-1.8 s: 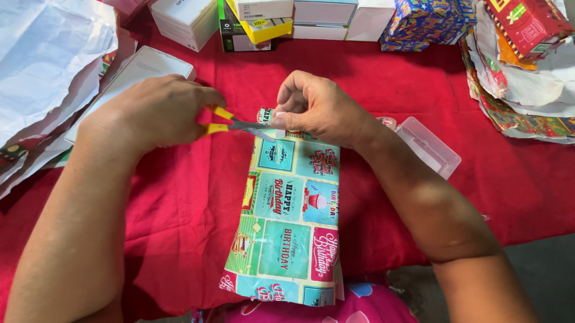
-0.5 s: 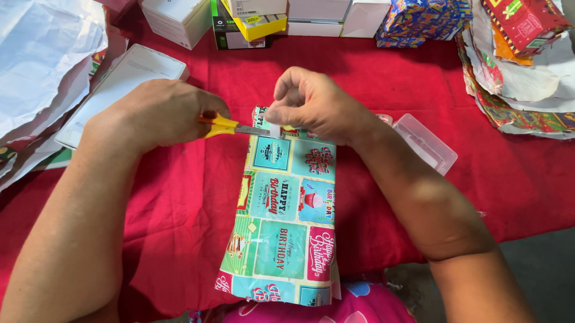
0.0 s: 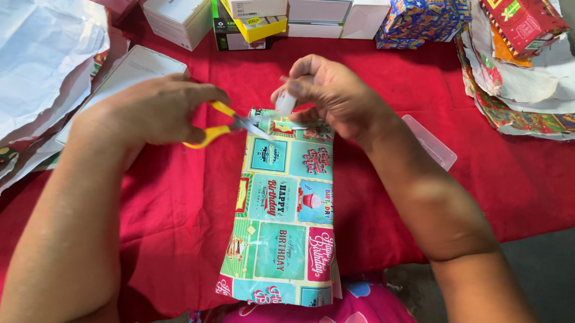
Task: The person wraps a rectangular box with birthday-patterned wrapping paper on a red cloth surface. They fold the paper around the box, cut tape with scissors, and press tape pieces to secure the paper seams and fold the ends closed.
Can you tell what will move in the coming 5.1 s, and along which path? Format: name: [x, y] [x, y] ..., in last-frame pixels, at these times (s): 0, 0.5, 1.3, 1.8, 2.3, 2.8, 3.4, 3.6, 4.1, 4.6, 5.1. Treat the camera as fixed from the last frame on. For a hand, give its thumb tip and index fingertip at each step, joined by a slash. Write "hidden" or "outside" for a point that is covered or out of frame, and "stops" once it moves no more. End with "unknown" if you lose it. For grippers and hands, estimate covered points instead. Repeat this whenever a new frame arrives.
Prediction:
yellow-handled scissors: [232, 125] [219, 96] [233, 107] stops
small clear tape roll: [286, 101] [288, 87] [289, 78] [287, 80] [288, 76] [284, 75] [280, 93] [283, 108] [292, 118] [301, 129] [311, 140]
left hand: [203, 141]/[227, 103] [213, 109]/[208, 97] [279, 93]/[280, 89] [272, 90]/[272, 95] [272, 84]/[273, 78] [264, 78]/[262, 82] [254, 83]/[251, 74] [248, 80]/[246, 70] [283, 116]/[286, 103] [302, 124]/[308, 115] [303, 118]/[306, 110]
right hand: [291, 81]/[293, 78] [303, 73]/[305, 60] [303, 68]/[312, 49] [304, 70]/[307, 54] [305, 69]/[309, 52] [300, 75]/[306, 58] [288, 90]/[291, 66] [287, 106]/[283, 76] [355, 137]/[326, 93] [380, 139]/[368, 138] [367, 126]/[371, 141]

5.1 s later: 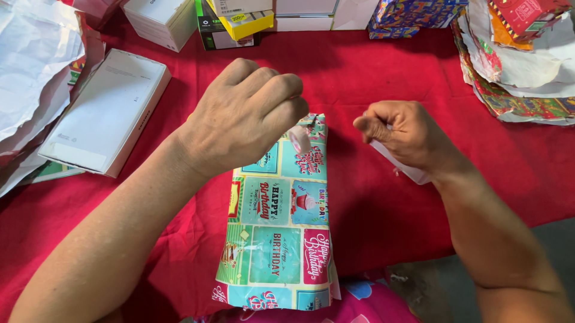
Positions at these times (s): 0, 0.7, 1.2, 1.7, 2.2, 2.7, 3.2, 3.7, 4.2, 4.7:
small clear tape roll: [299, 139] [316, 131] [327, 137] [334, 140] [340, 126] [309, 125] [297, 122] [292, 133] stops
left hand: [290, 116]/[292, 107] [309, 119]/[309, 109] [320, 126]/[328, 109] [325, 139]/[329, 118] [282, 91]/[281, 75] [309, 132]/[322, 124] [294, 133]/[310, 108] [299, 147]/[299, 123] [303, 151]/[298, 129] [305, 151]/[294, 134]
right hand: [360, 120]/[365, 135] [357, 130]/[351, 112] [346, 109]/[340, 91] [346, 120]/[335, 73] [353, 96]/[350, 58] [360, 89]/[355, 41] [323, 90]/[327, 58] [302, 113]/[300, 78] [298, 117]/[314, 59] [299, 107]/[310, 65]

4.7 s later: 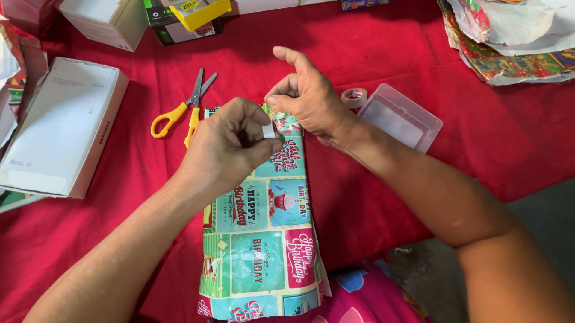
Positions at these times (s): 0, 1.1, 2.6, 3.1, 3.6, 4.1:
yellow-handled scissors: [190, 106] [190, 106] [182, 111] [159, 99] [191, 129] [216, 142]
left hand: [279, 146]/[265, 130] [271, 139]/[270, 124] [178, 132]/[156, 127] [152, 119]/[142, 97] [170, 149]/[168, 121] [174, 146]/[176, 144]
right hand: [270, 99]/[277, 52] [273, 120]/[269, 67] [278, 169]/[266, 114] [279, 172]/[265, 119] [277, 160]/[273, 124] [276, 141]/[272, 116]

